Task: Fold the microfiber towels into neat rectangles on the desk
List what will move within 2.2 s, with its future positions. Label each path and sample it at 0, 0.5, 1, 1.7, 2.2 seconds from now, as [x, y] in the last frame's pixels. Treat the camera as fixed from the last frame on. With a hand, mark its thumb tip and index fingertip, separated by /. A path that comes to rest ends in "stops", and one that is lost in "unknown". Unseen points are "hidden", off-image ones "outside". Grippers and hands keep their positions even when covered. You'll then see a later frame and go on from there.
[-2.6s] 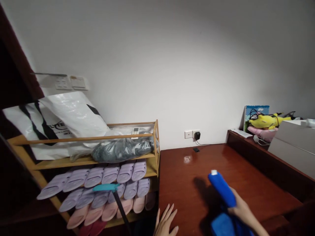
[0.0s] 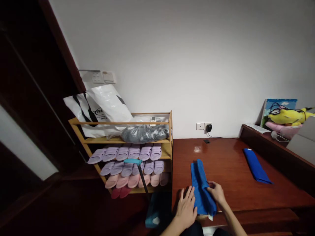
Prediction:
light blue microfiber towel: [202, 188] [207, 190] [203, 191] [209, 191] [206, 190]
left hand: [199, 209]/[197, 195] [203, 201]/[204, 187] [192, 204]/[191, 189] [193, 191]/[191, 178] [188, 189]/[188, 177]
right hand: [208, 188]/[207, 184] [195, 193]/[194, 184] [221, 196]/[216, 186] [216, 191]/[218, 182] [225, 189]/[223, 180]

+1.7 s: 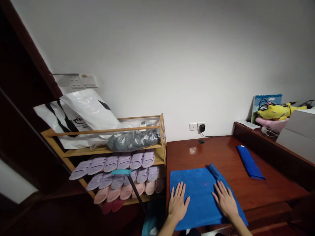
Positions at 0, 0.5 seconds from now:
right hand: [212, 195]/[214, 184] [221, 192]/[219, 181]

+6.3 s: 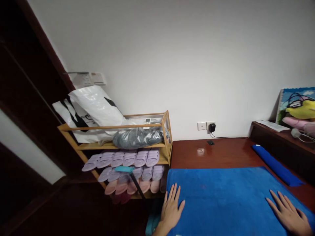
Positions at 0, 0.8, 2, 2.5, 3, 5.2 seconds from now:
light blue microfiber towel: [229, 200] [230, 201] [226, 200] [229, 197] [225, 192] [202, 187]
left hand: [182, 200]/[181, 185] [190, 216]/[190, 197] [220, 174]/[218, 170] [221, 168]/[218, 165] [210, 154]/[208, 154] [169, 146]/[165, 146]
right hand: [273, 211]/[266, 192] [232, 214]/[232, 195] unknown

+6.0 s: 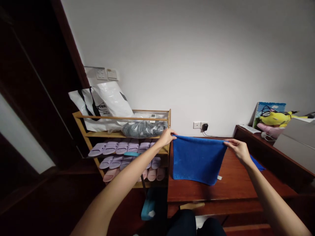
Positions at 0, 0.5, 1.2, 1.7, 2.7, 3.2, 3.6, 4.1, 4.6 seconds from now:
light blue microfiber towel: [197, 159] [198, 158] [194, 180] [189, 171] [187, 169] [189, 171] [190, 175] stops
left hand: [177, 138]/[178, 136] [176, 138]/[173, 138] [169, 151]/[165, 150] [175, 147]/[172, 149] [182, 157]/[182, 151] [184, 163]/[182, 157] [186, 174]/[185, 165] [183, 181]/[183, 170] [180, 192]/[181, 179]
right hand: [225, 142]/[225, 141] [231, 144]/[231, 145] [225, 147]/[225, 150] [207, 148]/[209, 151] [192, 158]/[194, 153] [195, 163]/[198, 157] [193, 173]/[195, 165] [196, 182]/[199, 172] [200, 193]/[200, 180]

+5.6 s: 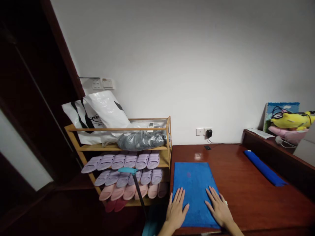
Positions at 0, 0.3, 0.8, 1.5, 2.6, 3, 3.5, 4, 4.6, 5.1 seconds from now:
light blue microfiber towel: [195, 192] [195, 192] [193, 182] [192, 175] [187, 160] stops
dark blue microfiber towel: [263, 168] [263, 168] [263, 168] [263, 168] [263, 168] [263, 168] [263, 168] [258, 173] [228, 195] [206, 204]
left hand: [188, 204]/[185, 189] [187, 206]/[185, 191] [188, 197]/[186, 184] [188, 198]/[186, 185] [184, 174]/[182, 166] unknown

